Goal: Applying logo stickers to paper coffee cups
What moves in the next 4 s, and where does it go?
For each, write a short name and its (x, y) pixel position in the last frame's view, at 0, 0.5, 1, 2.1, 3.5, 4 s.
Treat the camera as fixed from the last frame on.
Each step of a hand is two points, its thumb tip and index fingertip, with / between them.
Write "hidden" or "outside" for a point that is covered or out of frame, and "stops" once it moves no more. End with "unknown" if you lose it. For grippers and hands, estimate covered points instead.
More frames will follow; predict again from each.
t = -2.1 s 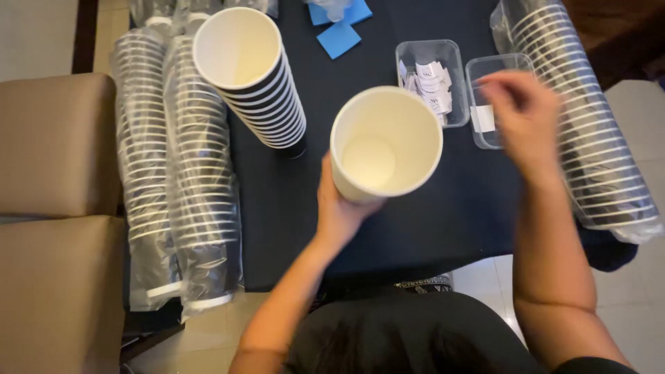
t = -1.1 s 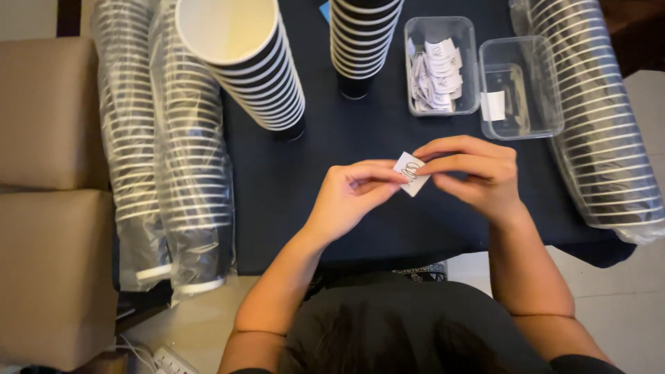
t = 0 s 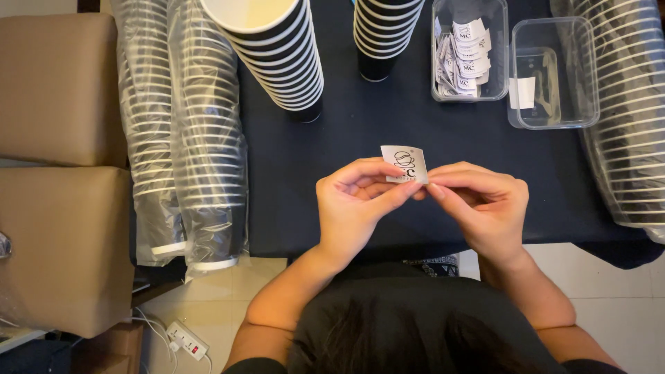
stack of black paper cups: (277, 57) (277, 57) (277, 57) (277, 57) (286, 76) (291, 53)
black paper cup: (255, 10) (255, 10) (255, 10) (255, 10) hidden (385, 210)
white logo sticker: (404, 164) (404, 166) (404, 167) (410, 162) hidden (521, 89)
left hand: (418, 189)/(403, 173) (418, 192)/(402, 176) (419, 193)/(402, 175) (383, 165)/(388, 165) (317, 54)/outside (397, 234)/(391, 153)
right hand: (422, 188)/(424, 189) (425, 190)/(427, 192) (425, 188)/(426, 191) (475, 160)/(476, 163) unknown

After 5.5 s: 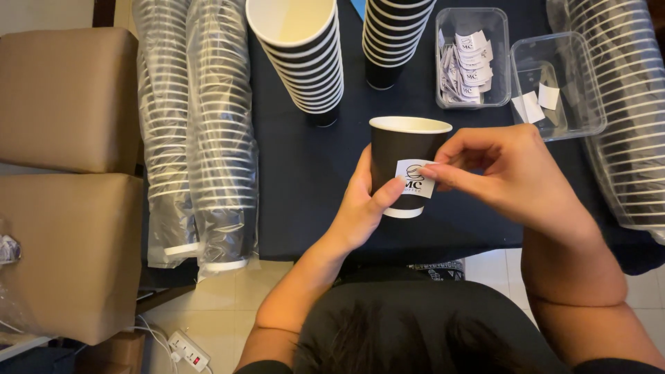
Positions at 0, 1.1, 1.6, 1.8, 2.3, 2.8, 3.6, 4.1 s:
black paper cup: (405, 164) (408, 172) (396, 168) (400, 163) (431, 141) (431, 134) stops
black paper cup: (292, 19) (292, 19) (292, 19) (292, 19) (292, 19) (293, 12) (374, 160) (377, 151)
white logo sticker: hidden hidden hidden hidden hidden (465, 44) (484, 64) (407, 171)
left hand: (401, 179)/(397, 140) (368, 168)/(386, 155) (378, 169)/(376, 147) (379, 163)/(375, 139) (359, 114)/(284, 69) (336, 23)/outside (396, 187)/(355, 119) (419, 195)/(420, 161)
right hand: (424, 173)/(438, 179) (406, 181)/(461, 193) (388, 177)/(424, 196) (398, 160)/(444, 157) (412, 171)/(462, 110) (468, 53)/(466, 41) (490, 74)/(495, 74) (425, 192)/(428, 177)

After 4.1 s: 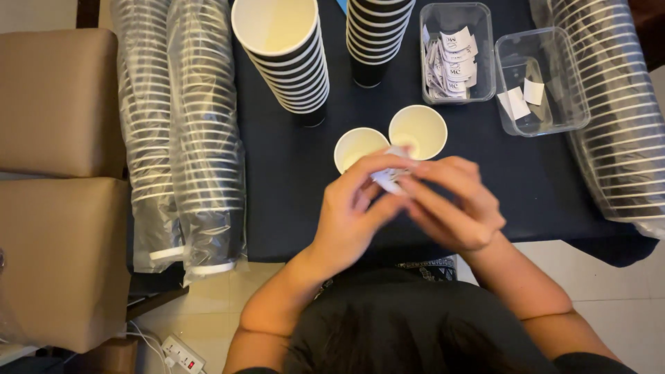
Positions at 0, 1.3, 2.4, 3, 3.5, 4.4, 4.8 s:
black paper cup: (361, 150) (361, 150) (361, 150) (361, 150) (361, 150) (352, 158) (362, 164)
white logo sticker: (392, 175) (389, 201) (404, 200) (381, 174) (401, 175) (434, 158) (426, 151)
white sticker backing paper: hidden hidden hidden (580, 88) (533, 96) stops
left hand: (403, 198)/(404, 164) (415, 215)/(407, 196) (416, 213)/(408, 191) (354, 183)/(358, 183) (391, 204)/(386, 193) (326, 159)/(367, 137) (353, 176)/(350, 138)
right hand: (410, 194)/(412, 180) (417, 215)/(419, 216) (421, 212)/(423, 212) (593, 106)/(587, 113) (434, 175)/(430, 166) (438, 173)/(449, 153) (420, 189)/(446, 149)

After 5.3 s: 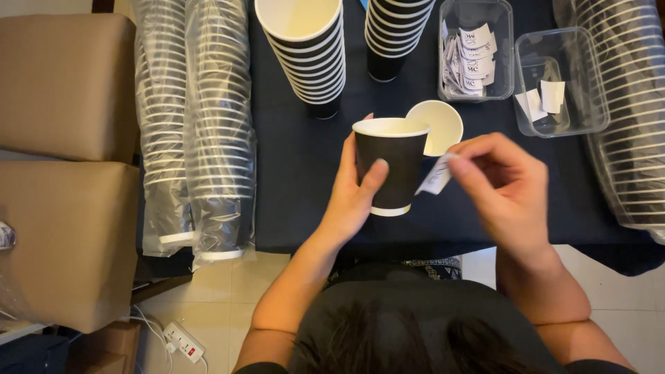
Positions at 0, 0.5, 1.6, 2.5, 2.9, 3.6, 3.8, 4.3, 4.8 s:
black paper cup: (391, 166) (397, 171) (402, 176) (428, 146) (458, 108) (437, 123) stops
white logo sticker: (435, 175) (406, 184) (407, 188) (414, 184) hidden hidden hidden hidden hidden
white logo sticker: hidden hidden hidden hidden hidden hidden (466, 36) (485, 66) (426, 148)
left hand: (382, 166)/(368, 118) (381, 179)/(376, 131) (369, 164)/(381, 140) (384, 171)/(383, 110) (333, 169)/(341, 135) (320, 175)/(329, 143) (323, 174)/(329, 144) (372, 156)/(382, 134) (413, 165)/(416, 156)
right hand: (452, 160)/(455, 163) (415, 175)/(426, 179) (401, 167)/(438, 188) (423, 174)/(472, 85) (434, 143)/(488, 72) (456, 43)/(468, 46) (463, 49)/(471, 52) (486, 67)/(482, 67) (457, 158)/(459, 143)

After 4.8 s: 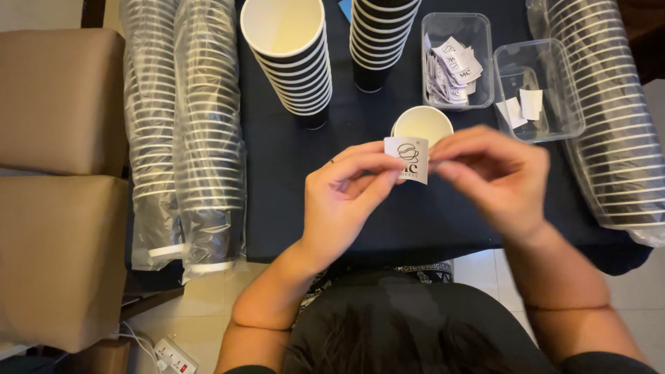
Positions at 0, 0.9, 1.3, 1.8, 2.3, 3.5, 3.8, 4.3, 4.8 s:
stack of black paper cups: (294, 68) (294, 68) (294, 68) (294, 68) (294, 68) (294, 68) (294, 68) (306, 67) (282, 138)
black paper cup: (283, 26) (283, 26) (283, 26) (283, 26) (283, 26) (283, 26) (283, 26) (277, 17) (238, 77)
white logo sticker: (407, 160) (383, 179) (384, 180) (383, 180) (394, 177) (386, 172) (357, 142) outside outside
left hand: (396, 177)/(398, 168) (396, 204)/(373, 181) (396, 205)/(374, 181) (396, 204)/(375, 182) (405, 210)/(391, 179) (383, 205)/(369, 196) (347, 185)/(310, 170) (322, 42)/outside (292, 130)/(228, 47)
right hand: (437, 168)/(439, 154) (412, 198)/(412, 197) (413, 201)/(413, 197) (412, 201)/(411, 197) (415, 200)/(414, 200) (422, 174)/(418, 173) (383, 134)/(386, 137) (264, 30)/outside (241, 122)/outside

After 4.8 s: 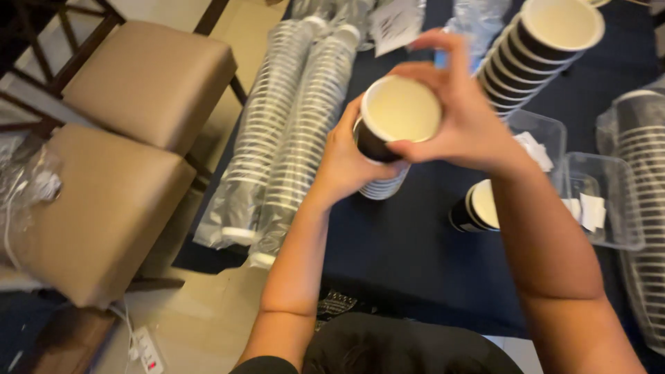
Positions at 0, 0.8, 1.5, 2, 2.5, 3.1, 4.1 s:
stack of black paper cups: (382, 171) hidden hidden (391, 156) stops
black paper cup: (397, 116) (286, 181) (224, 225) (254, 229) (292, 226) (391, 235) (465, 246)
white logo sticker: (396, 25) (240, 59) (208, 248) (229, 255) (266, 244) (391, 252) (504, 268)
left hand: (403, 167)/(376, 92) (238, 181)/(226, 154) (178, 258)/(179, 216) (187, 288)/(199, 208) (247, 248)/(241, 199) (364, 248)/(353, 183) (488, 259)/(472, 197)
right hand: (390, 149)/(419, 49) (269, 197)/(275, 89) (222, 229)/(225, 225) (241, 238)/(249, 234) (274, 230)/(283, 231) (402, 260)/(444, 272) (483, 273)/(549, 223)

